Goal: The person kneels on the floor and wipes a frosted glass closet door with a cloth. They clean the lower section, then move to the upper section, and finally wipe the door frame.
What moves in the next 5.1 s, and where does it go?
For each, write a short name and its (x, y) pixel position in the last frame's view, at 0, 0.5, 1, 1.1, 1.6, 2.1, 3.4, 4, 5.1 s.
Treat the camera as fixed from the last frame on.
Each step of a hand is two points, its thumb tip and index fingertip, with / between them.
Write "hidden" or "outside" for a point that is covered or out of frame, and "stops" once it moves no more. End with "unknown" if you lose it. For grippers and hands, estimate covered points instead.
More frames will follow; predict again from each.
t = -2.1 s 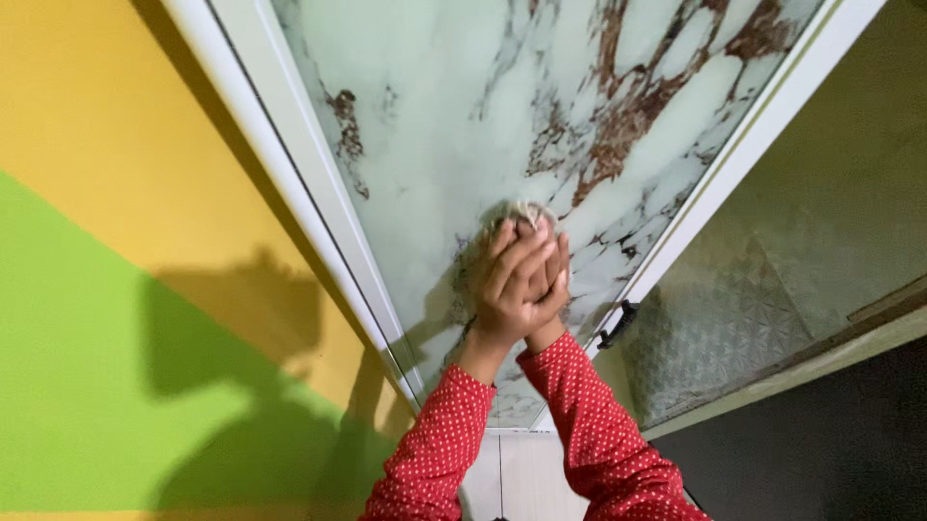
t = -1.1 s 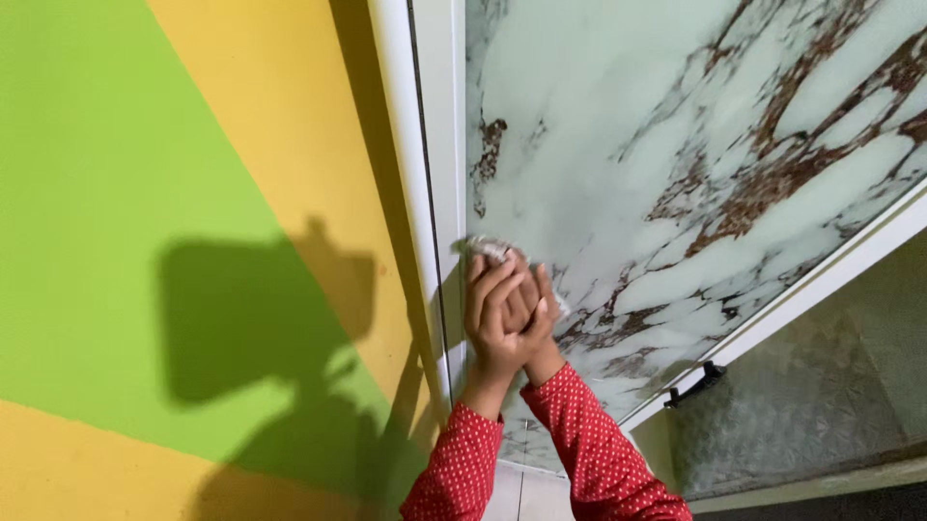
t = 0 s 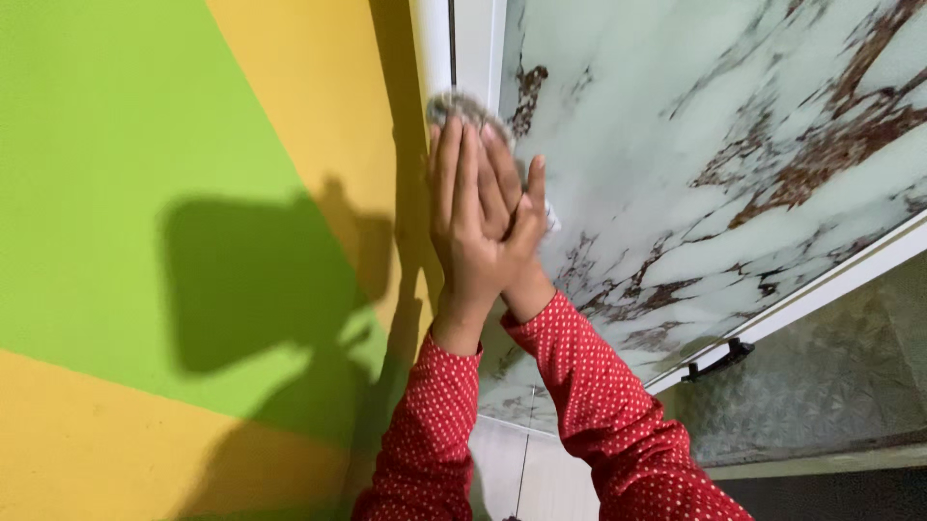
white and blue checked cloth: (482, 137) (481, 112) (516, 59) (506, 92) (498, 151) (727, 293) (734, 385) (713, 376) (530, 309)
left hand: (522, 198)/(469, 137) (525, 180)/(471, 117) (553, 154)/(517, 75) (555, 173)/(517, 94) (544, 216)/(508, 154) (581, 300)/(576, 265) (608, 307)/(616, 277) (560, 322)/(574, 300) (423, 317)/(419, 297)
right hand: (464, 172)/(461, 137) (461, 167)/(457, 128) (462, 180)/(451, 143) (459, 199)/(445, 164) (473, 221)/(474, 181) (663, 305)/(716, 291) (755, 373)/(739, 375) (664, 400)/(713, 401) (509, 325)/(505, 303)

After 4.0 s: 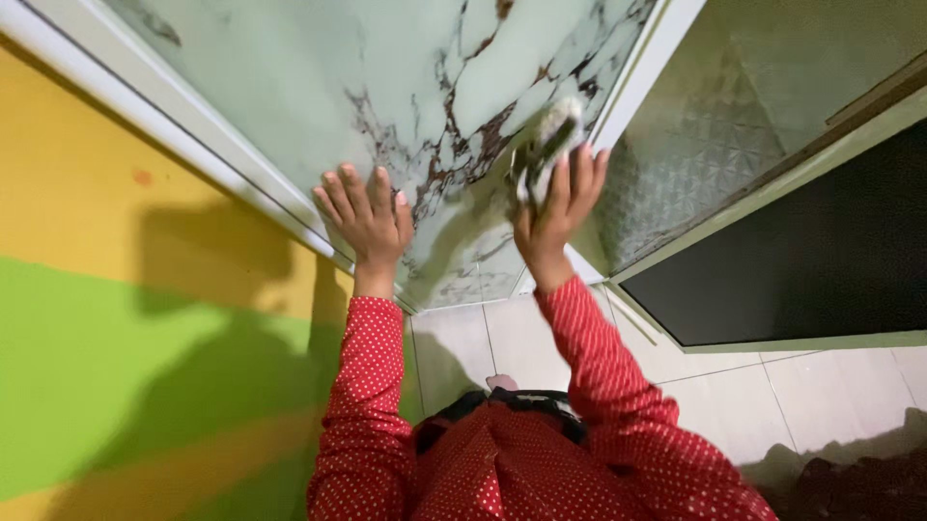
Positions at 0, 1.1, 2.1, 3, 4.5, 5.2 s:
white and blue checked cloth: (545, 149) (346, 202) (362, 251) (473, 231) (353, 244) (341, 247)
left hand: (397, 194)/(377, 167) (288, 270)/(284, 255) (297, 266)/(295, 254) (330, 245)/(261, 248) (329, 250)/(266, 243) (323, 243)/(264, 246)
right hand: (528, 198)/(548, 171) (345, 228)/(315, 212) (371, 255)/(348, 248) (469, 256)/(460, 235) (368, 268)/(342, 242) (365, 276)/(332, 243)

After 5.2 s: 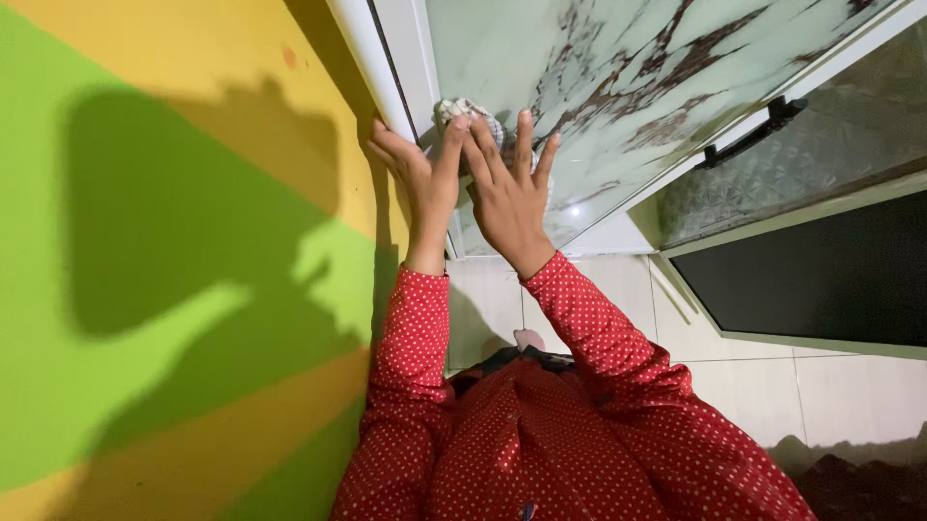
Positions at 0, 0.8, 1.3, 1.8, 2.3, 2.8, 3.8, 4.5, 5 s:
white and blue checked cloth: (475, 133) (486, 136) (499, 139) (499, 137) (496, 139) (492, 146) (498, 148) (503, 145) (528, 155)
left hand: (463, 124)/(381, 112) (469, 123)/(386, 113) (481, 126)/(386, 117) (478, 128)/(385, 118) (477, 131)/(386, 117) (473, 130)/(392, 112) (478, 133)/(404, 107) (480, 132)/(391, 116) (490, 153)/(383, 126)
right hand: (487, 175)/(469, 126) (490, 171)/(479, 127) (503, 176)/(491, 134) (503, 170)/(492, 134) (499, 170)/(490, 136) (495, 174)/(483, 137) (499, 172)/(487, 138) (510, 173)/(493, 139) (533, 179)/(530, 144)

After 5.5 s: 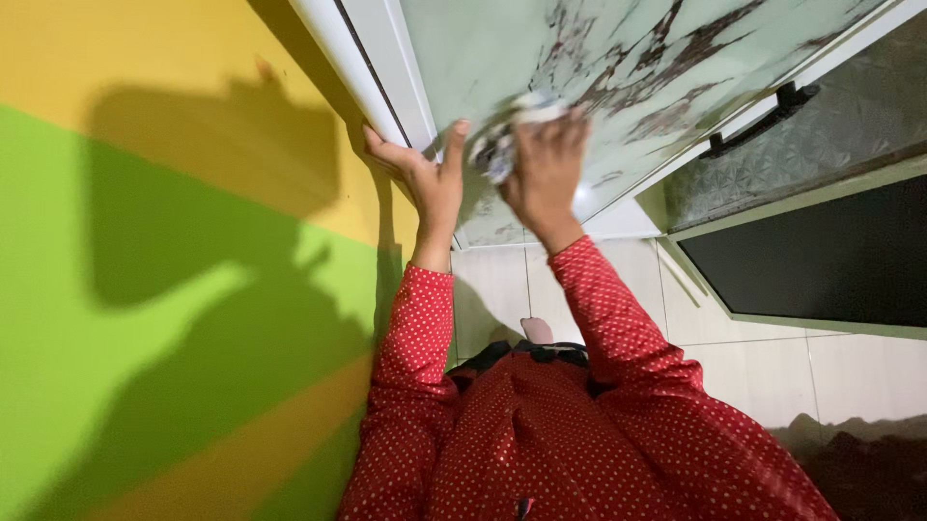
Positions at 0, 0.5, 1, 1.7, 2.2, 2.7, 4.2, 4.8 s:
white and blue checked cloth: (519, 133) (540, 190) (516, 217) (537, 207) (551, 219) (578, 145) (533, 169) (532, 167)
left hand: (466, 128)/(368, 123) (475, 204)/(430, 178) (483, 224)/(501, 201) (484, 218)/(487, 193) (513, 223)/(477, 171) (440, 151)/(360, 123) (482, 183)/(462, 138) (487, 180)/(470, 137)
right hand: (510, 160)/(524, 122) (576, 190)/(587, 160) (588, 203)/(573, 180) (617, 209)/(597, 198) (627, 205)/(607, 199) (525, 156)/(533, 122) (462, 182)/(462, 140) (457, 189)/(462, 140)

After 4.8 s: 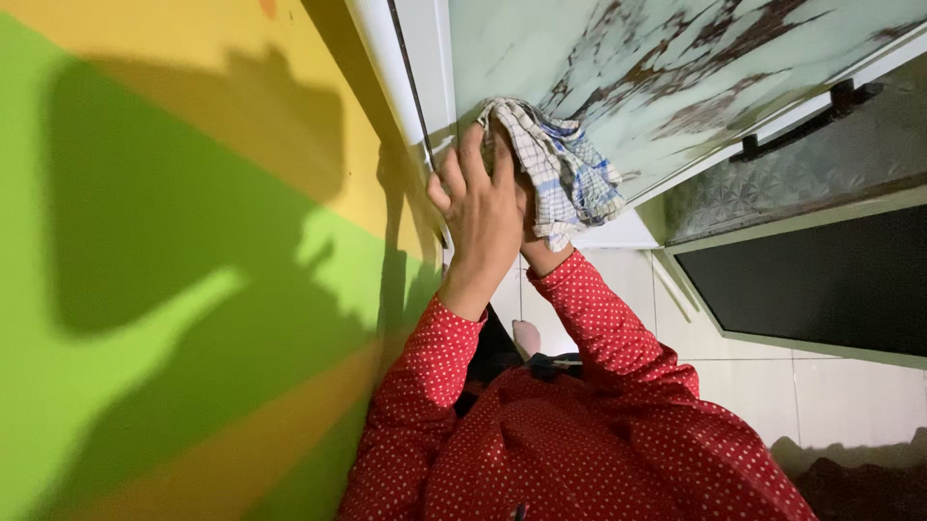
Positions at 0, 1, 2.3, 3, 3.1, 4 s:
white and blue checked cloth: (558, 166) (564, 165) (685, 179) (599, 125) (561, 142) (499, 124)
left hand: (511, 176)/(498, 131) (509, 170)/(504, 124) (572, 166)/(530, 113) (534, 186)/(514, 129) (515, 202)/(486, 150) (524, 192)/(476, 116)
right hand: (476, 182)/(487, 132) (475, 177)/(484, 128) (600, 176)/(647, 140) (538, 138)/(551, 107) (521, 150)/(515, 118) (491, 151)/(500, 99)

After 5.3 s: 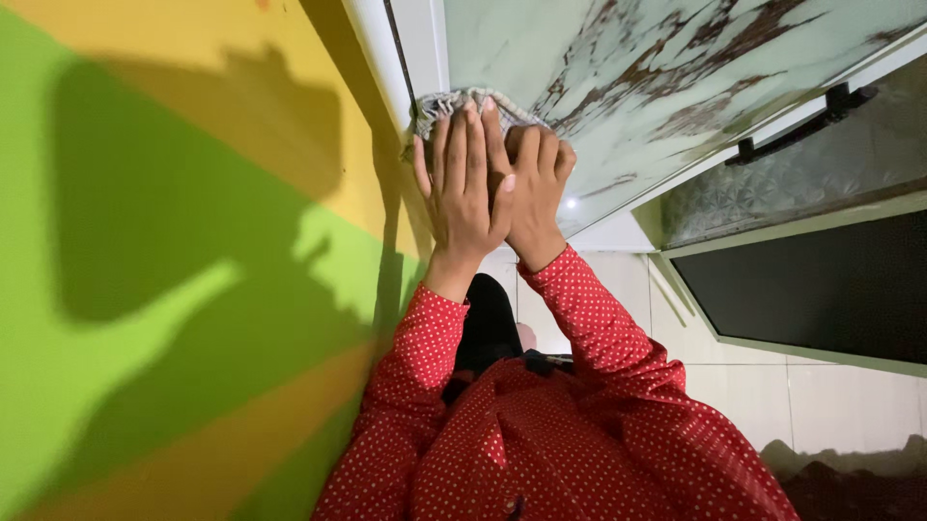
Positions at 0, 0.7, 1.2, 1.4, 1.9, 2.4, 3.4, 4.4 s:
white and blue checked cloth: (475, 120) (467, 112) (475, 117) (480, 123) (471, 121) (497, 130) (492, 145) (603, 89)
left hand: (509, 170)/(472, 112) (500, 166)/(468, 109) (507, 173)/(475, 116) (510, 175)/(477, 118) (508, 174)/(469, 116) (537, 181)/(501, 121) (533, 188)/(511, 137) (502, 162)/(444, 90)
right hand: (490, 147)/(493, 96) (486, 148)/(494, 98) (490, 149)/(498, 101) (487, 150)/(494, 100) (483, 151)/(486, 101) (504, 163)/(515, 112) (502, 180)/(520, 132) (568, 87)/(605, 68)

